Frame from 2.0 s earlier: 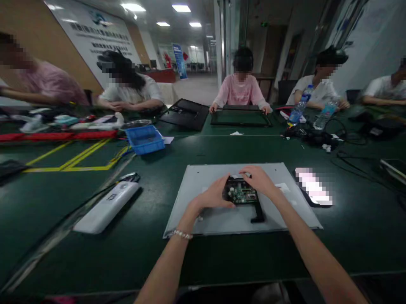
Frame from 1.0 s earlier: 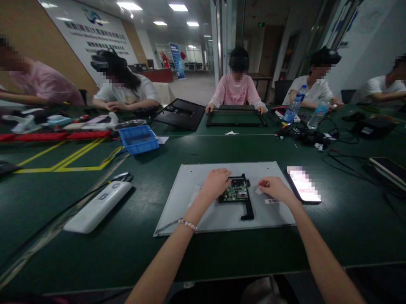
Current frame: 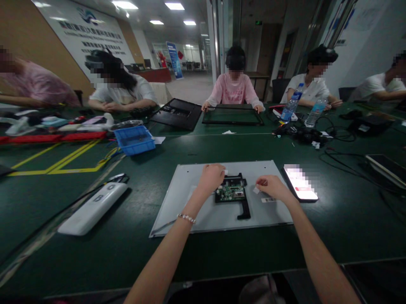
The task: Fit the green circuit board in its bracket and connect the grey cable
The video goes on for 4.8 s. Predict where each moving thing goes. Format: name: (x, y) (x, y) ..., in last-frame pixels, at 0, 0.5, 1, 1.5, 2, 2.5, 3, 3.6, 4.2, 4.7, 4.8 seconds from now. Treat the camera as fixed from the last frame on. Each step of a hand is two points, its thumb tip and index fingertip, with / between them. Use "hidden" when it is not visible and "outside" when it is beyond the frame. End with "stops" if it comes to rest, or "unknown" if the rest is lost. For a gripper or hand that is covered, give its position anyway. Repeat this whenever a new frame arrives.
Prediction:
small white tape piece: (226, 172) (224, 173) (224, 172) (223, 173) (242, 173) (244, 173) (244, 173) (244, 173) hidden hidden hidden
left hand: (224, 172)/(226, 172) (227, 203)/(224, 172) (224, 204)/(219, 171) (224, 205)/(218, 172) (224, 204)/(218, 171) (197, 181)/(202, 174) (194, 187)/(201, 183) (218, 187)/(217, 169) (225, 202)/(220, 170) stops
right hand: (258, 186)/(257, 186) (258, 184)/(257, 181) (225, 174)/(222, 173) (225, 172)/(224, 175) (250, 176)/(243, 173) (258, 185)/(254, 181) (261, 183)/(258, 184) (247, 177)/(243, 174) (235, 172)/(232, 172) (225, 177)/(222, 178) (225, 177)/(222, 177)

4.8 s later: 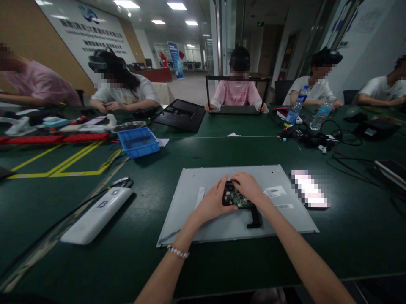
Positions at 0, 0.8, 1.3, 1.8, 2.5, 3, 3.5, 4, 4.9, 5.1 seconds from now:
short white tape strip: hidden (266, 193) (259, 194) (256, 196) (256, 197) (258, 198) (259, 198) stops
long white tape strip: (200, 195) (200, 195) (200, 195) (200, 195) (200, 195) (200, 195) (201, 197) (202, 198) (206, 204) (207, 207)
left hand: (235, 208)/(229, 174) (236, 208)/(231, 176) (249, 209)/(254, 194) (248, 208)/(259, 200) (248, 207)/(257, 199) (249, 208)/(258, 200) (223, 190)/(228, 179) (202, 192)/(205, 190) (205, 200)/(207, 199) (204, 201)/(206, 200)
right hand: (234, 181)/(230, 182) (269, 189)/(264, 184) (264, 192)/(261, 192) (259, 196)/(257, 195) (258, 197)/(257, 196) (261, 196)/(258, 195) (261, 190)/(256, 190) (254, 198)/(248, 197) (221, 226)/(211, 215) (215, 233)/(207, 225)

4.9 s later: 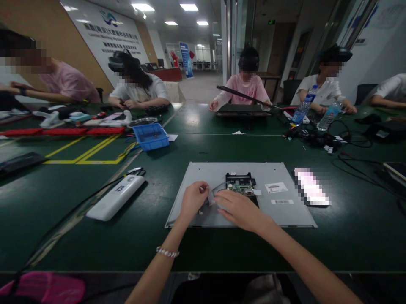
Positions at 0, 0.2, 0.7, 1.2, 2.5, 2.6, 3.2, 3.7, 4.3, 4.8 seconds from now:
short white tape strip: (257, 193) (257, 193) (257, 193) (257, 193) (257, 191) (257, 190) (262, 187) stops
long white tape strip: (209, 193) (210, 196) (210, 193) (211, 196) (210, 194) (214, 191) (206, 185) (205, 181) stops
left hand: (207, 189)/(209, 189) (207, 190)/(209, 190) (209, 199)/(212, 195) (209, 201)/(211, 192) (214, 211)/(219, 209) (212, 207)/(218, 208) (211, 195)/(211, 197) (234, 175)/(233, 176) (232, 171)/(233, 172) (230, 198)/(229, 169)
right hand: (221, 211)/(213, 201) (215, 217)/(208, 210) (215, 223)/(209, 212) (207, 259)/(208, 214) (260, 191)/(256, 186) (263, 189)/(258, 185) (269, 185)/(265, 184) (265, 186)/(259, 183) (266, 185)/(260, 182) (254, 199)/(249, 183)

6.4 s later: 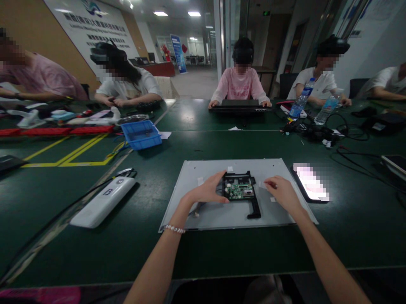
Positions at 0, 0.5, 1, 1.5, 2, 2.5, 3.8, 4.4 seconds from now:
small white tape piece: (230, 169) (230, 169) (229, 170) (252, 169) (256, 173) (257, 174) hidden hidden
right hand: (268, 185)/(264, 184) (246, 176)/(242, 172) (230, 171)/(230, 169) (253, 169)/(252, 171) (260, 176)/(257, 173) (260, 174)/(258, 174) (234, 175)/(230, 175) (234, 173)/(231, 173)

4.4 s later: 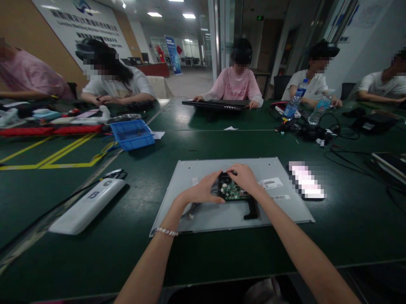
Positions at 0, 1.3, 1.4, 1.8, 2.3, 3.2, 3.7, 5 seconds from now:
small white tape piece: hidden (258, 170) (258, 170) (256, 170) (226, 170) (225, 172) (224, 172) hidden
right hand: (230, 173)/(226, 173) (262, 171)/(256, 169) (260, 172)/(256, 168) (258, 170)/(256, 169) (229, 169)/(227, 168) (228, 174)/(227, 175) stops

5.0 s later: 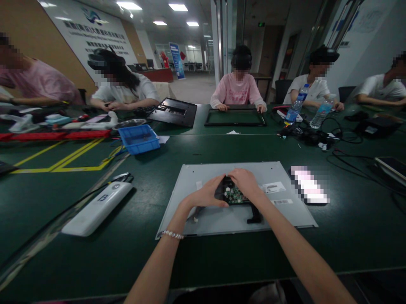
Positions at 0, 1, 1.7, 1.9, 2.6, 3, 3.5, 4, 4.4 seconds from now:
right hand: (232, 177)/(230, 178) (233, 177)/(228, 177) (232, 175)/(230, 175) (232, 176)/(229, 177) (233, 175)/(230, 175) (231, 177)/(228, 178) (232, 177)/(229, 177) (246, 173)/(241, 171) (267, 188)/(263, 182)

